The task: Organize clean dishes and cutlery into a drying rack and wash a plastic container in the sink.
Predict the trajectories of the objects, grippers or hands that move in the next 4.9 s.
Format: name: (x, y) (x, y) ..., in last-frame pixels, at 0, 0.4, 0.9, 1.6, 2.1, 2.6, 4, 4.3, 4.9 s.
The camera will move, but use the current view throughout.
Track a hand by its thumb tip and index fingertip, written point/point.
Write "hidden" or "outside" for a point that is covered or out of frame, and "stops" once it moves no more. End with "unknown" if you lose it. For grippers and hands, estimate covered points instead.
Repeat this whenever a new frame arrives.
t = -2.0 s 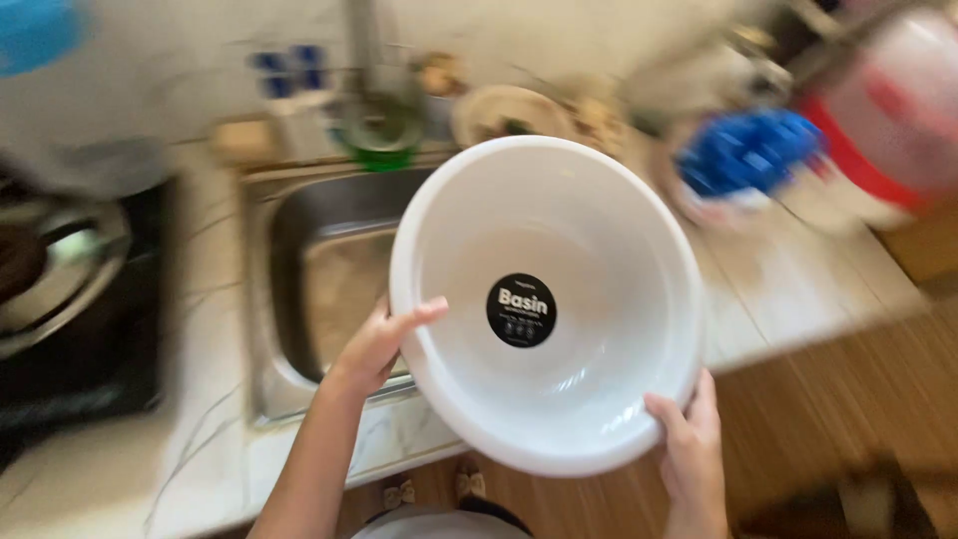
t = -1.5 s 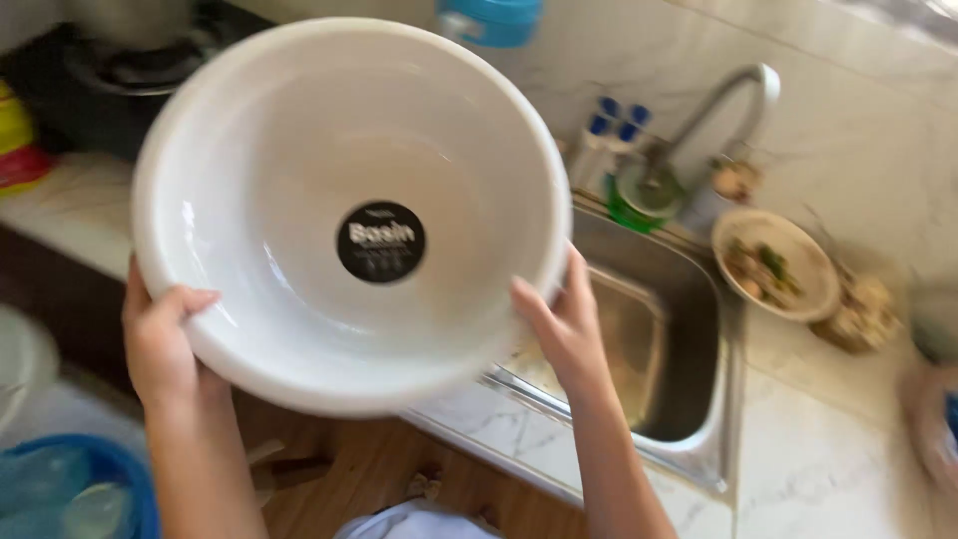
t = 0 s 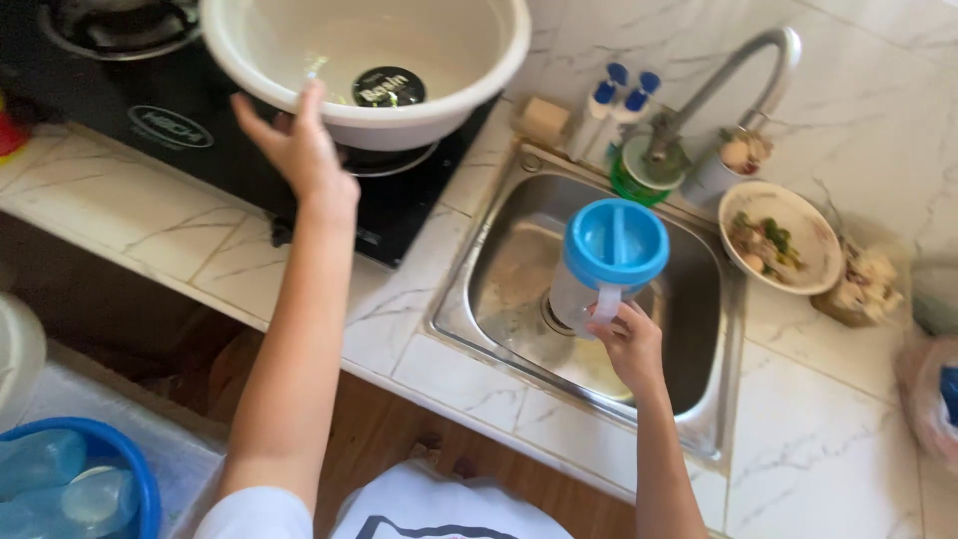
white plastic basin: (367, 57) (283, 16) stops
clear plastic pitcher: (584, 293) (599, 282) (582, 271) hidden hidden hidden hidden (529, 277) (529, 277)
blue pitcher lid: (617, 243) (638, 243) (613, 233) (574, 240) stops
rice paddle with pink patterned handle: hidden hidden hidden outside outside outside outside (145, 491) (418, 314)
left hand: (308, 97)/(241, 98) (423, 243)/(381, 219) (480, 274)/(455, 258) (337, 409)/(269, 358) outside outside outside (190, 426)/(113, 347) (457, 286)/(456, 243)
right hand: (590, 327)/(591, 310) (602, 312)/(608, 298) (602, 312)/(610, 292) (447, 325)/(445, 287) (285, 315)/(284, 303) outside (124, 478)/(126, 468) (267, 440)/(275, 415) (452, 312)/(469, 285)

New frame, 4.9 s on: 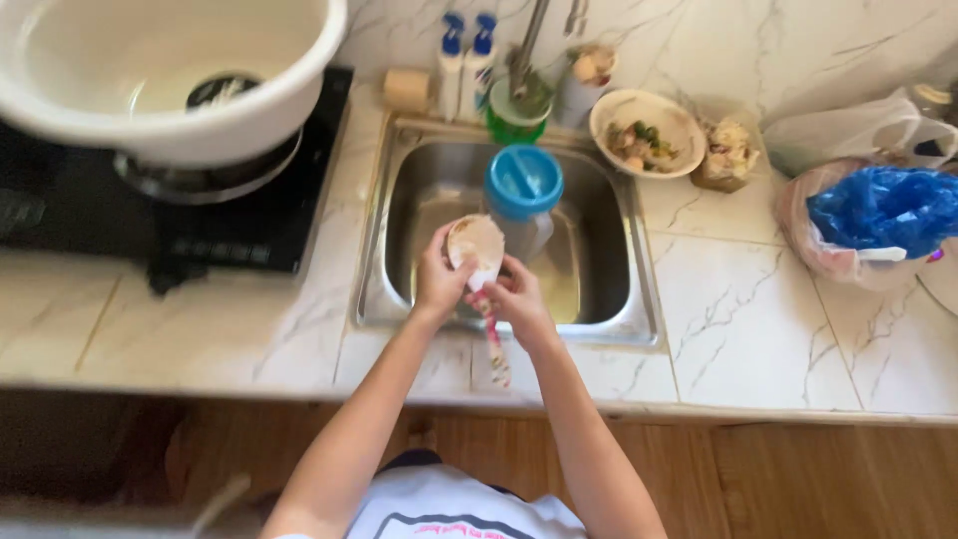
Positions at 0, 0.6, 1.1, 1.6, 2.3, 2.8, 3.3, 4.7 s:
clear plastic pitcher: (519, 228) (522, 207) (540, 238) (531, 245) stops
blue pitcher lid: (524, 180) (538, 160) (555, 194) (542, 202) stops
rice paddle with pink patterned handle: (482, 281) (464, 195) (463, 195) (464, 161) (474, 159) (467, 162) (489, 151) (468, 108)
curved metal faucet: (542, 27) (542, 27) (542, 27) outside outside outside outside outside
left hand: (479, 260)/(463, 223) (468, 214)/(458, 203) (460, 229)/(456, 218) (471, 215)/(463, 187) (485, 198)/(487, 200) (476, 224)/(468, 204) (476, 226)/(489, 207) (472, 124)/(476, 115)
right hand: (486, 282)/(487, 256) (556, 201)/(563, 160) (560, 206)/(580, 167) (494, 102)/(478, 76) (492, 155)/(481, 157) (518, 129)/(507, 127) (532, 104)/(524, 105) outside

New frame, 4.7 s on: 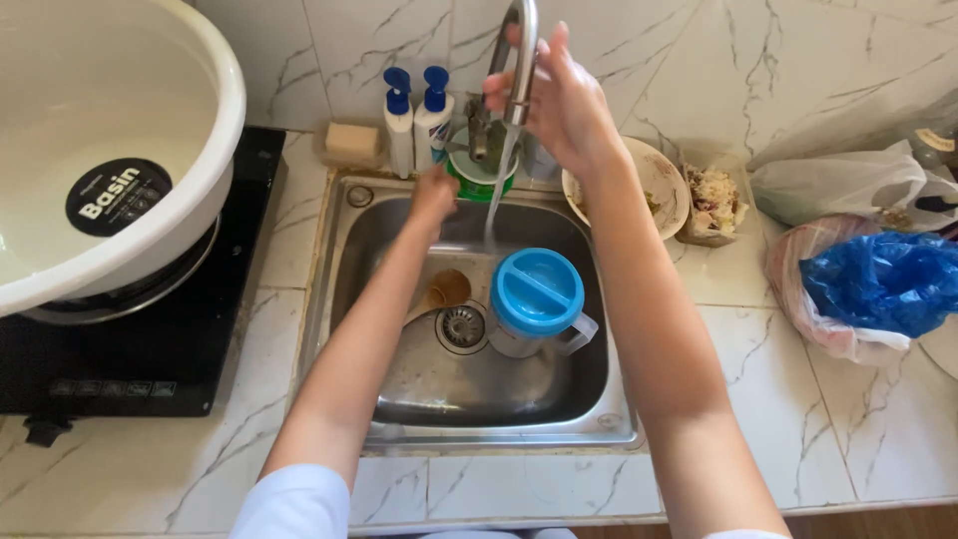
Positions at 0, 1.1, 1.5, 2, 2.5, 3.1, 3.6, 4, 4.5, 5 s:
clear plastic pitcher: (522, 332) (470, 297) (445, 311) (451, 339) (452, 331) (460, 334) (455, 345) (393, 314) (408, 299) (452, 259)
blue pitcher lid: (537, 290) (513, 265) (496, 268) (493, 265) (487, 286) (490, 286) (486, 289) (471, 311) (505, 313) (533, 323)
curved metal faucet: (512, 52) (532, 52) stops
left hand: (452, 188)/(457, 175) (486, 306)/(472, 289) (487, 294)/(482, 305) (465, 269)/(468, 285) (428, 264)/(433, 278) (443, 238)/(444, 254) (442, 242)/(441, 257) (457, 248)/(453, 257) (444, 237)/(441, 249) (390, 211)/(399, 223)
right hand: (555, 39)/(511, 46) (493, 274)/(517, 259) (504, 294)/(501, 272) (488, 288)/(490, 260) (512, 309)/(506, 281) (496, 330)/(487, 300) (479, 319)/(488, 283) (460, 307)/(473, 256) (518, 294)/(525, 269) (565, 289)/(547, 275)

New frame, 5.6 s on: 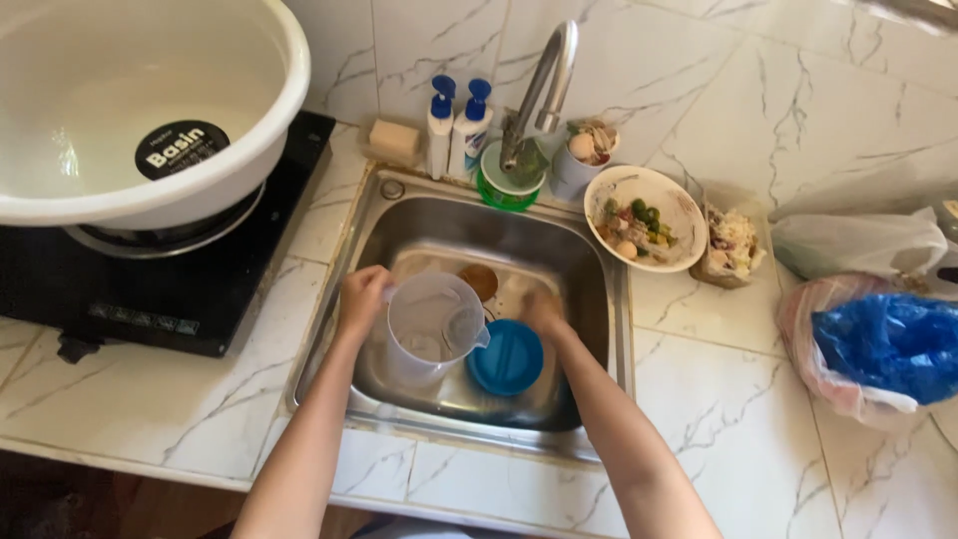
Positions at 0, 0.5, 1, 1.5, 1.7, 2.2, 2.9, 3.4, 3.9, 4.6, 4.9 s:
clear plastic pitcher: (431, 326) (457, 329) (457, 329) (457, 329) (457, 329) (457, 329) (457, 329) (467, 333) (486, 319) (478, 314) (495, 313)
green sponge: (527, 162) (548, 166) (541, 164) (566, 200) (547, 209) (553, 217) (526, 279) (484, 374) (591, 325) (584, 375) (559, 355)
curved metal faucet: (548, 78) (548, 78) (548, 78) (593, 74) (594, 83) (588, 93) (566, 116) stops
left hand: (384, 276)/(393, 286) (451, 223)/(454, 223) (493, 175)/(510, 180) (541, 146)/(525, 137) (522, 151)/(518, 153) (512, 142)/(512, 146) (422, 271)/(418, 271) (460, 284)/(451, 306) (447, 317)/(437, 270) (417, 279)/(449, 294) (428, 282)/(458, 294)
right hand: (524, 305)/(520, 299) (526, 190)/(530, 178) (535, 176)/(533, 174) (581, 206)/(570, 201) (560, 213)/(542, 208) (537, 220)/(528, 207) (508, 287)/(499, 269) (456, 377)/(467, 355) (568, 297)/(553, 317) (527, 354)/(532, 335) (545, 317)/(535, 320)

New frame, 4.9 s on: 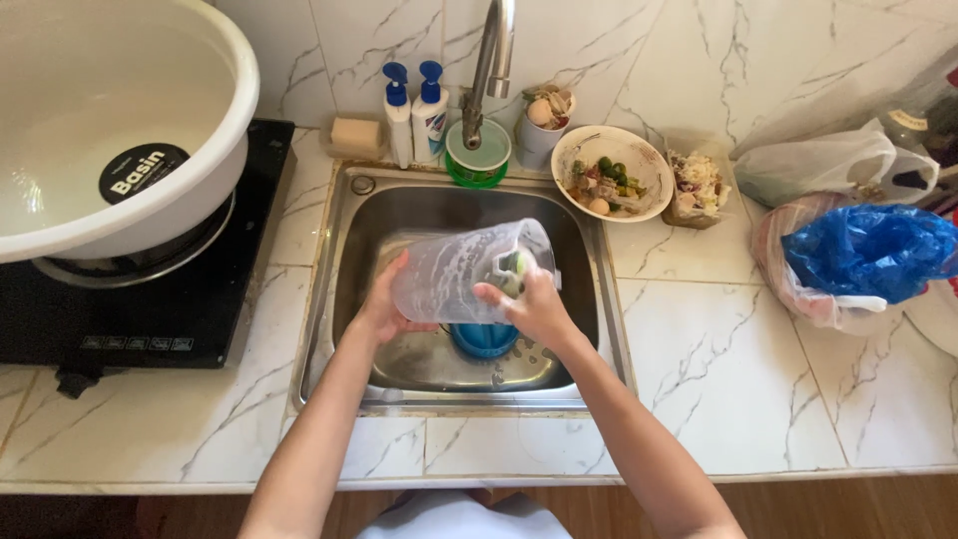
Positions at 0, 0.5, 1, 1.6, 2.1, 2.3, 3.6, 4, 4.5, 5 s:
clear plastic pitcher: (472, 275) (468, 274) (465, 272) (476, 280) (469, 305) (486, 320) (473, 292) (447, 280) (462, 277) (479, 291)
green sponge: (510, 273) (519, 288) (527, 274) (459, 315) hidden hidden hidden (468, 297) (494, 242) hidden
left hand: (400, 251)/(433, 262) (398, 253)/(432, 264) (391, 248)/(426, 242) (415, 256)/(426, 260) (424, 252)/(418, 256) (439, 261)/(432, 266) (426, 240)/(414, 236) (400, 233)/(403, 237) (440, 265)/(462, 257) (423, 246)/(427, 266)
right hand: (511, 261)/(503, 266) (490, 300)/(489, 298) (496, 281)/(492, 292) (447, 313)/(462, 311) (454, 304)/(445, 291) (430, 313)/(416, 289) (432, 305)/(429, 295) (472, 326)/(448, 306) (471, 252)/(486, 240) (535, 210)/(551, 217)

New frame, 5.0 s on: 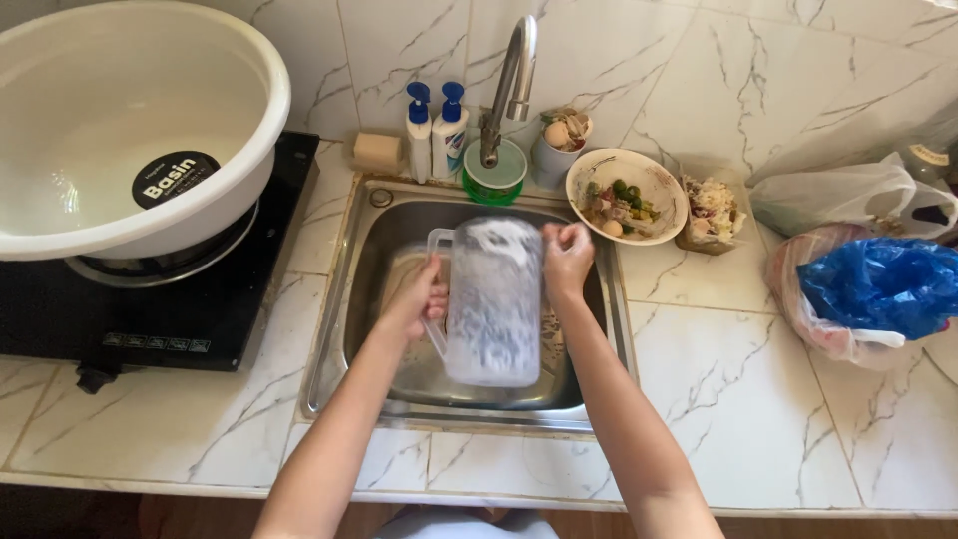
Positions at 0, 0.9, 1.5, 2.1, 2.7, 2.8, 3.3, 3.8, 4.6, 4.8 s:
clear plastic pitcher: (491, 302) (488, 326) (473, 300) (504, 290) (478, 267) (462, 261) (450, 271) (483, 265) (469, 272) (480, 271)
green sponge: hidden hidden (505, 218) (447, 241) (462, 225) (464, 254) (485, 227) (458, 326) (520, 204) hidden
left hand: (439, 255)/(442, 275) (448, 261)/(447, 282) (417, 249)/(415, 275) (467, 304)/(473, 275) (456, 312)/(464, 302) (449, 305)/(453, 293) (450, 328)/(459, 319) (447, 265)/(461, 259) (456, 338)/(466, 303) (455, 343)/(474, 310)
right hand: (550, 225)/(565, 233) (471, 281)/(461, 245) (505, 211)/(508, 199) (440, 252)/(452, 246) (467, 243)/(470, 229) (477, 266)/(481, 237) (473, 268)/(478, 212) (476, 322)/(461, 286) (522, 212)/(523, 191) (480, 234)/(488, 229)

